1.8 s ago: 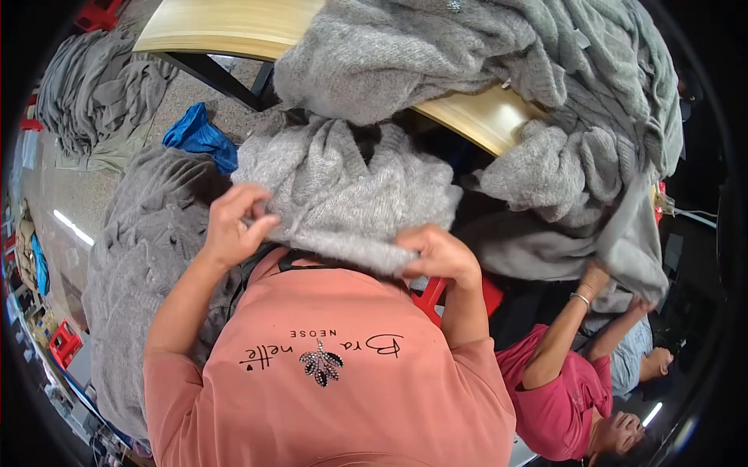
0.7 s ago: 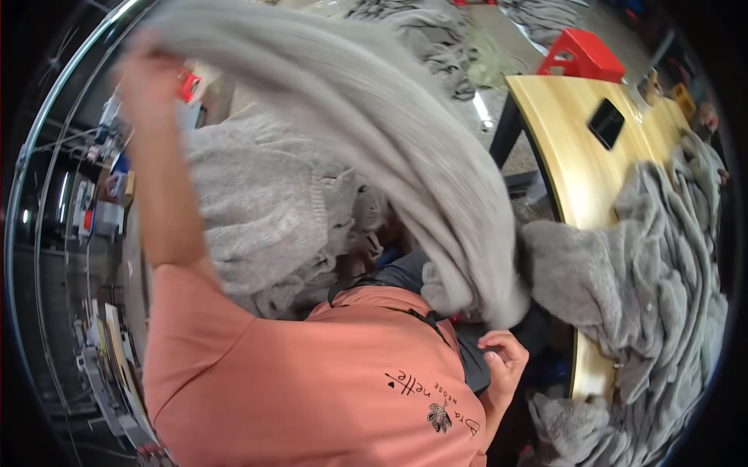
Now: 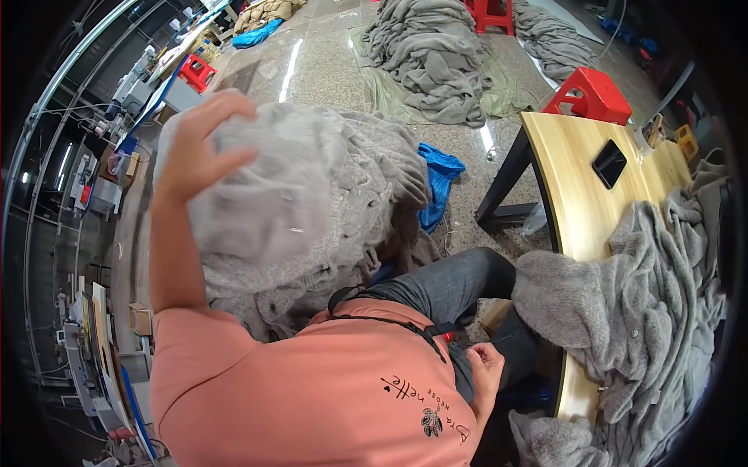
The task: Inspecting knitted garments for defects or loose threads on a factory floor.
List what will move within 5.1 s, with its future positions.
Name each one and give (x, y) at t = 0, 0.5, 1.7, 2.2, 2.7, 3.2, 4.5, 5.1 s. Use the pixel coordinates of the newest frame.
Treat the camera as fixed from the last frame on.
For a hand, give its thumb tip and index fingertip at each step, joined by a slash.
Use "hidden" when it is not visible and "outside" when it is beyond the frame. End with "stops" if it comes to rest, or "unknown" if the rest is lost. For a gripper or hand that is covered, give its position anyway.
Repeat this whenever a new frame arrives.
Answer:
grey knitted sweater: (259, 187) (271, 193) (220, 227) (253, 238) (240, 223) (265, 245) (537, 263) (537, 263)
grey knitted sweater: (584, 306) (584, 306) (584, 306) (584, 306) (584, 306) (584, 306) (613, 353) (579, 367)
left hand: (256, 151)/(246, 116) (266, 151)/(259, 124) (258, 241)/(247, 229) (203, 204)/(191, 193) (386, 240)/(364, 231) (203, 266)/(199, 263) (577, 341)/(603, 327) (482, 396)/(489, 393)
right hand: (469, 352)/(470, 351) (469, 350)/(469, 350) (472, 339)/(475, 339) (473, 341)/(477, 341) (472, 336)/(475, 335) (470, 342)/(475, 342) (572, 394)/(578, 393) (524, 410)/(538, 390)

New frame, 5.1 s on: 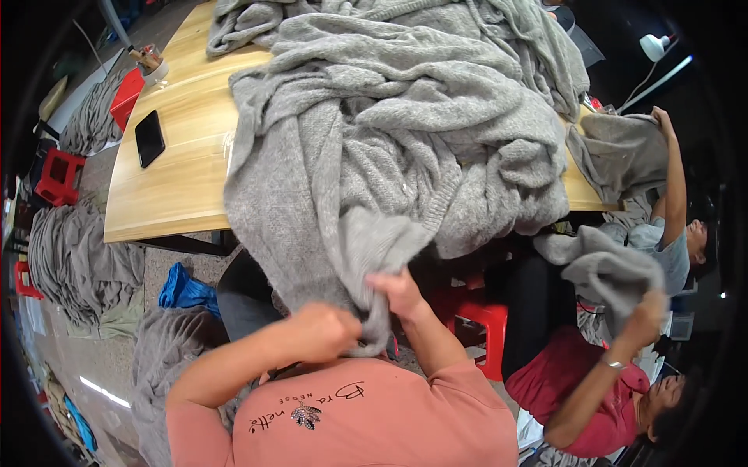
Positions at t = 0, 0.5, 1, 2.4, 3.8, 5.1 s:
grey knitted sweater: (327, 222) (338, 230) (314, 264) (284, 313) (282, 315) (273, 313)
left hand: (347, 339)/(344, 331) (236, 266)/(235, 257) (214, 338)/(198, 323) (279, 310)/(292, 298) (274, 319)/(278, 310) (306, 311)/(305, 310)
right hand: (375, 285)/(359, 259) (401, 327)/(375, 299) (363, 352)/(373, 344) (367, 295)/(365, 285) (357, 295)/(355, 294) (309, 306)/(307, 305)

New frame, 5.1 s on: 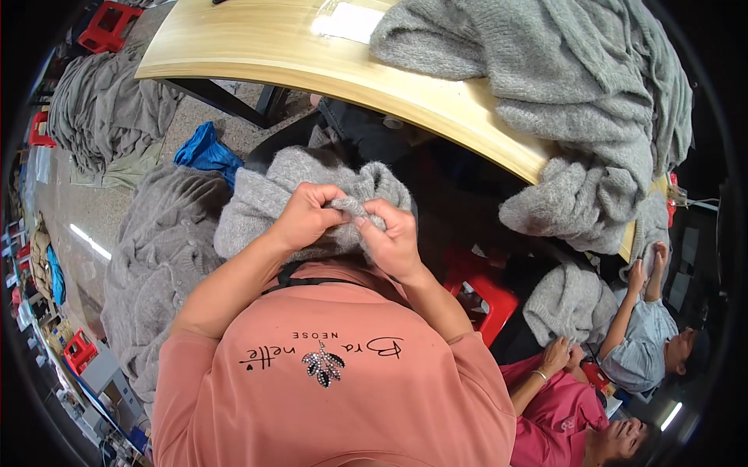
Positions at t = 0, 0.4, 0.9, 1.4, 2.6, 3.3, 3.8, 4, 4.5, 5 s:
grey knitted sweater: (316, 210) (320, 207) (324, 205) (325, 199) (338, 205) (344, 193) (341, 199) (333, 195) (352, 202) (376, 217)
left hand: (353, 220)/(353, 218) (345, 215)/(349, 211) (353, 225)/(351, 223) (350, 224)/(349, 222) (337, 164)/(341, 156) (334, 213)/(340, 208) (319, 212)/(329, 209) (314, 210)/(328, 208) (334, 209)/(346, 204) (370, 215)/(366, 213)
right hand: (361, 217)/(359, 214) (365, 212)/(360, 208) (360, 221)/(358, 224) (359, 221)/(357, 218) (360, 271)/(347, 261) (353, 230)/(353, 227) (350, 219)/(348, 215) (340, 218)/(340, 213) (381, 217)/(380, 213) (422, 218)/(421, 214)

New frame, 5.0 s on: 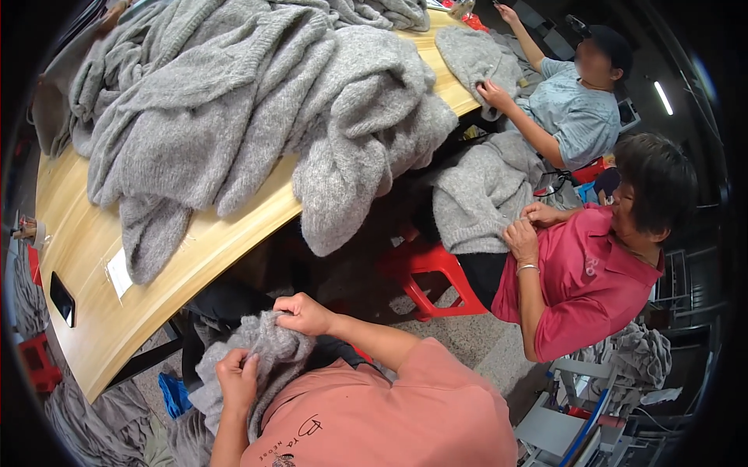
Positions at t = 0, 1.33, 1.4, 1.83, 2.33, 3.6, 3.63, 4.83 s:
grey knitted sweater: (257, 356) (231, 373) (231, 374) (243, 382) (252, 394) (260, 405) (262, 403) (271, 360)
left hand: (254, 359)/(251, 360) (261, 376)/(260, 376) (257, 375)/(256, 374) (273, 389)/(273, 390) (270, 407)/(269, 410) (322, 377)/(319, 380) (315, 380)/(313, 382) (275, 376)/(274, 367)
right hand: (279, 323)/(278, 320) (255, 367)/(259, 364) (253, 368)/(258, 364) (296, 405)/(290, 383) (317, 383)/(314, 370) (364, 371)/(349, 368) (352, 385)/(339, 385) (287, 376)/(288, 376)

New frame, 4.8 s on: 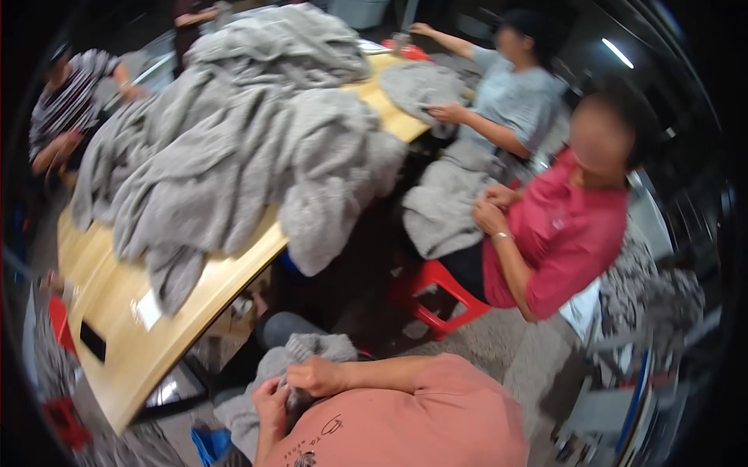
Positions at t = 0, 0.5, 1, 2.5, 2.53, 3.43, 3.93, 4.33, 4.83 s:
grey knitted sweater: (284, 371) (299, 363) (304, 363) (303, 367) (302, 367) (301, 363) (300, 353) (290, 368) (289, 372)
left hand: (290, 388)/(288, 380) (287, 385)/(284, 378) (285, 382)/(285, 379) (276, 371)/(275, 372) (278, 371)/(276, 372) (245, 353)/(252, 352) (251, 354)/(252, 348) (248, 362)/(251, 361) (234, 371)/(236, 362)
right hand: (298, 383)/(299, 382) (296, 381)/(290, 376) (298, 378)/(298, 375) (318, 342)/(319, 339) (321, 341)/(323, 338) (325, 375)/(321, 360) (343, 315)/(343, 312) (327, 347)/(324, 340) (331, 353)/(322, 344)

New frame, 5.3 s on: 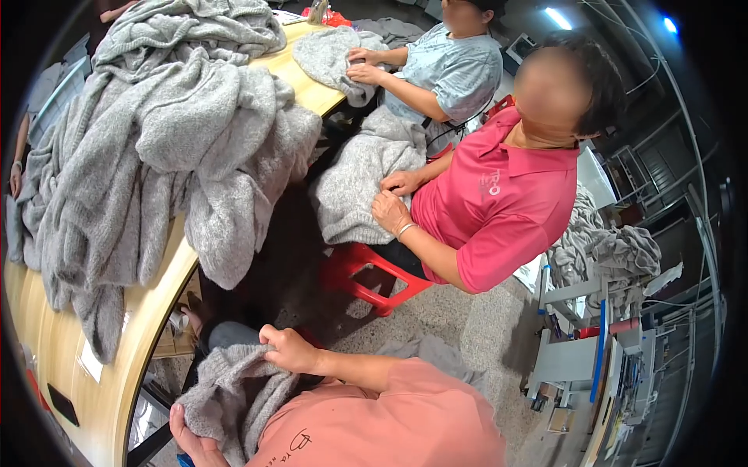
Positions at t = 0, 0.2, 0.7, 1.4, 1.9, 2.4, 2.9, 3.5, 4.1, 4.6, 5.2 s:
grey knitted sweater: (234, 391) (230, 394) (242, 379) stops
left hand: (178, 405)/(178, 398) (176, 405)/(179, 396) (238, 392)/(236, 394) (238, 400)/(233, 401) (235, 404)/(235, 405) (243, 412)/(237, 404) (237, 413)/(234, 407) (229, 400)/(227, 399) (239, 407)/(239, 408) (242, 409)/(242, 411) (245, 408)/(242, 415)
right hand: (265, 353)/(264, 341) (257, 382)/(262, 374) (265, 410)/(256, 409) (255, 417)/(252, 411) (251, 420)/(250, 412) (247, 403)/(243, 405) (248, 406)/(246, 400) (244, 392)/(242, 392) (247, 406)/(249, 400) (247, 405)/(248, 401) (243, 398)/(245, 396)

